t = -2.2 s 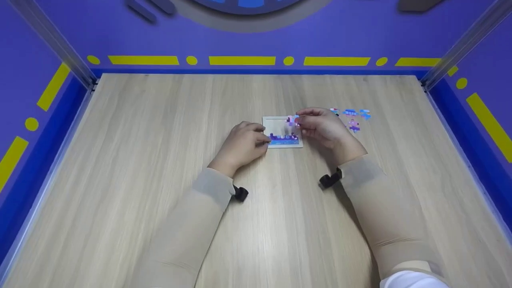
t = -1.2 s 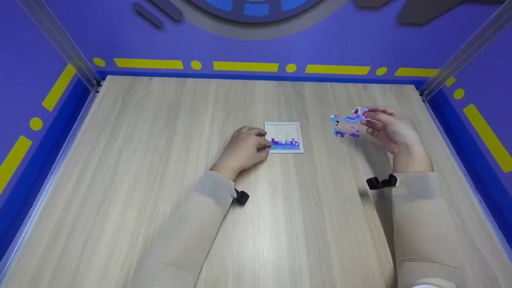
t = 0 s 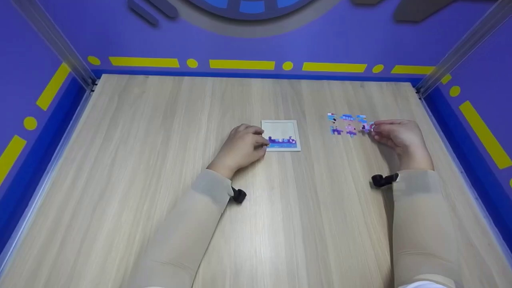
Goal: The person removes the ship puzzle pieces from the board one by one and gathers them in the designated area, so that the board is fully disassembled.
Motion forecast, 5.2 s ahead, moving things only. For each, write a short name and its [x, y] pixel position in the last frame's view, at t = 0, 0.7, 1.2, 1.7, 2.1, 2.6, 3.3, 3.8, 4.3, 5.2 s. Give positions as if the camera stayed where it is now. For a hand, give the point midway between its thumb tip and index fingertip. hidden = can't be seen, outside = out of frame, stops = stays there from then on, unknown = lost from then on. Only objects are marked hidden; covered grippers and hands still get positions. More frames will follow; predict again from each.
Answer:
right hand: [374, 129] [371, 133] [373, 133] [364, 124] [338, 116] [298, 117] [284, 135] [281, 141] [278, 146] [278, 148]

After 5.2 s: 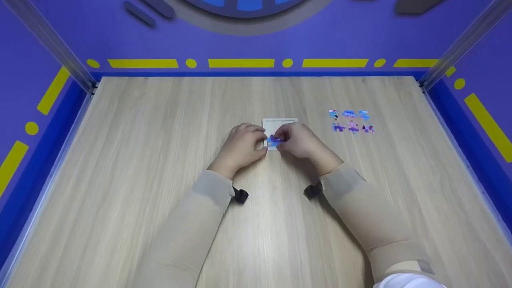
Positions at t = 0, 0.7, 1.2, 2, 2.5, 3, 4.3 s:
blue and purple corner puzzle piece: [273, 142] [273, 140] [273, 140] [272, 140] [272, 139] [276, 140] [335, 134]
right hand: [279, 146] [280, 144] [280, 144] [280, 142] [280, 142] [282, 141] [339, 136]

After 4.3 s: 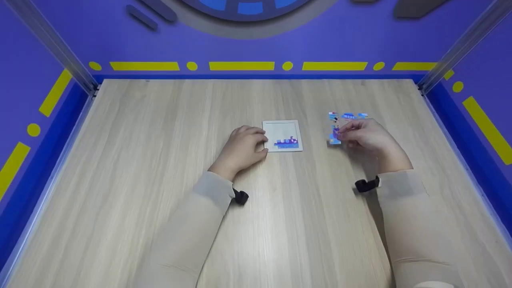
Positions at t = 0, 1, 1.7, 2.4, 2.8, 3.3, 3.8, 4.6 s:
right hand: [339, 138] [345, 144] [346, 144] [324, 141] [307, 140] [292, 140] [288, 146] [288, 148]

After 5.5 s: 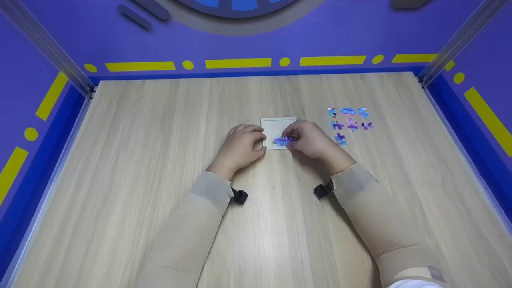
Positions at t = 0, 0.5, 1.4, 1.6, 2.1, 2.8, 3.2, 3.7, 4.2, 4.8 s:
wide blue edge puzzle piece: [281, 142] [281, 141] [281, 140] [280, 140] [282, 138] [304, 130] [343, 131] [356, 133] [357, 140] [357, 140]
right hand: [288, 145] [290, 144] [290, 143] [289, 142] [291, 139] [315, 134] [351, 133] [365, 137] stops

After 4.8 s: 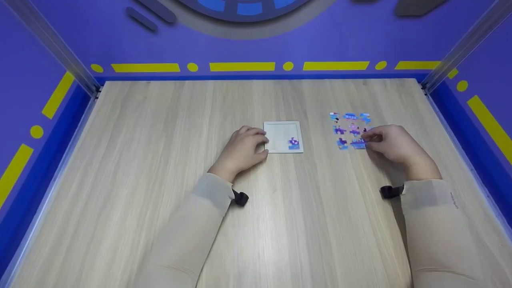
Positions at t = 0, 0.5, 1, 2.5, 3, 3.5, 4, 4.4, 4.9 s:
right hand: [367, 144] [365, 143] [339, 135] [300, 146] stops

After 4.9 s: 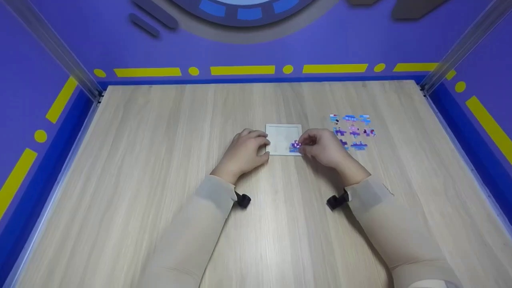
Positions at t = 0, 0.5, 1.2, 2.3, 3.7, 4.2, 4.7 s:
blue corner puzzle piece with lifebuoy: [295, 146] [295, 145] [294, 142] [333, 126] [378, 139] [375, 144] [375, 144]
right hand: [302, 150] [302, 149] [299, 143] [341, 127] [384, 139] [380, 144] [380, 146]

